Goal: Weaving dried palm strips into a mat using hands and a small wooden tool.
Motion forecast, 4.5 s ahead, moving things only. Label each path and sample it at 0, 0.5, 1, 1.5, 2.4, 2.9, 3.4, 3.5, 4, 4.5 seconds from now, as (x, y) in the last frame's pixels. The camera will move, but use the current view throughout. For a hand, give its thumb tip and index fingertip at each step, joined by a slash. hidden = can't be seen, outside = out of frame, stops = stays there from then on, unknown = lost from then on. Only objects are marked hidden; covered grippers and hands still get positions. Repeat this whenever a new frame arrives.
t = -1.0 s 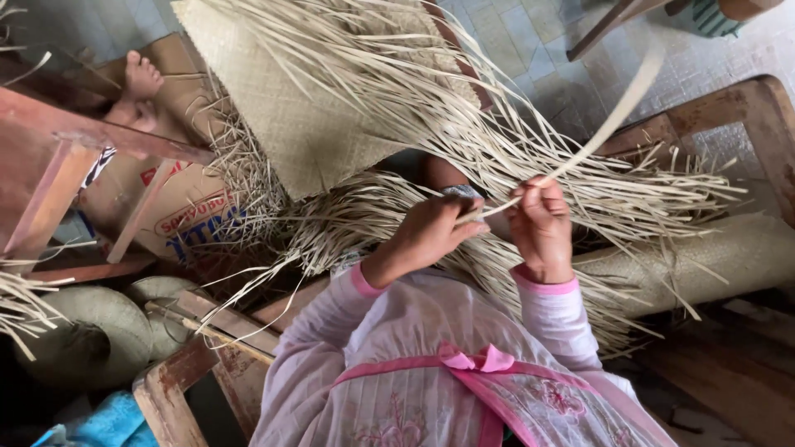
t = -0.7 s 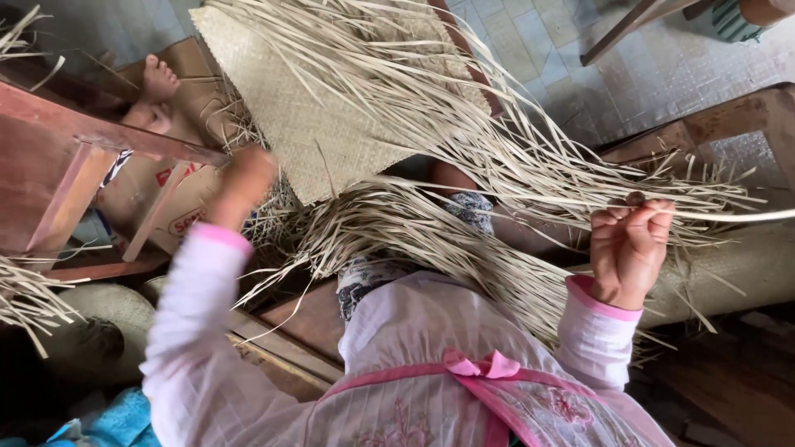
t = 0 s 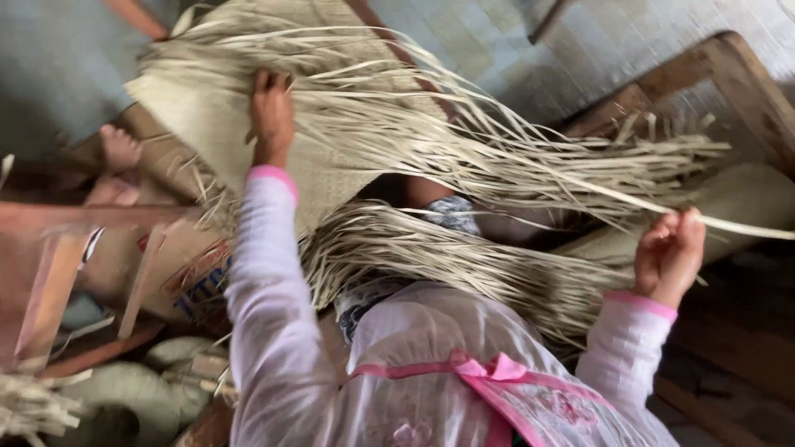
dried palm strip: (596, 189) (456, 157) hidden hidden hidden hidden hidden hidden hidden hidden
dried palm strip: hidden hidden (485, 209) (436, 202) (438, 238) (373, 240) (377, 244) (348, 234) (336, 238) (360, 232)
small wooden tool: (294, 164) (243, 132) (302, 176) (354, 217) (159, 342) (242, 285) (341, 217) (326, 215) (331, 210) (335, 205)
left hand: (280, 87)/(281, 81) (263, 105)/(268, 97) (279, 144)/(276, 114) (397, 209)/(400, 209) (159, 297)/(157, 293) (243, 290)/(243, 301) (369, 219)/(365, 230) (348, 210)/(348, 226) (403, 227)/(388, 230) (358, 202)/(357, 210)
right hand: (681, 210)/(686, 212) (642, 179)/(645, 172) (536, 220)/(531, 214) (439, 217)/(439, 208) unknown

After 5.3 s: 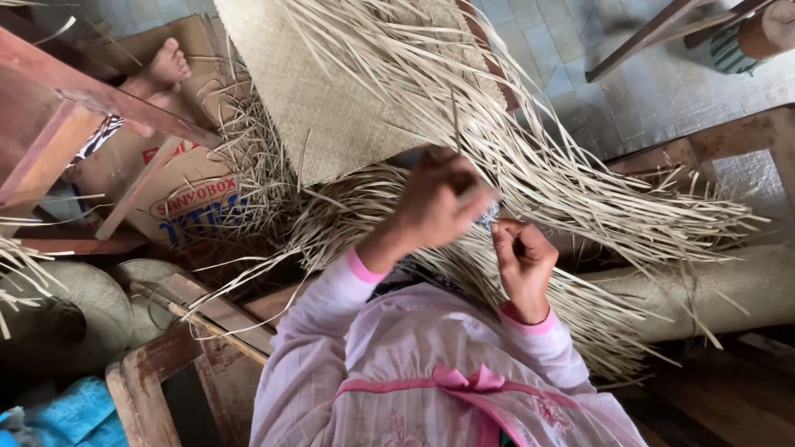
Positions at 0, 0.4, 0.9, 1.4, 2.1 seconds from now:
dried palm strip: (466, 168) (483, 199) (427, 166) (492, 219) (450, 177)
small wooden tool: (461, 171) (489, 183) (363, 77) (493, 217) (433, 106)
left hand: (490, 191)/(472, 189) (510, 179)/(493, 191) (394, 74)/(379, 96) (507, 208)/(499, 201) (456, 101)/(443, 123)
right hand: (495, 226)/(495, 229) (480, 225)/(482, 231) (498, 255)/(497, 265) (499, 214)/(499, 228) (486, 247)/(477, 255)

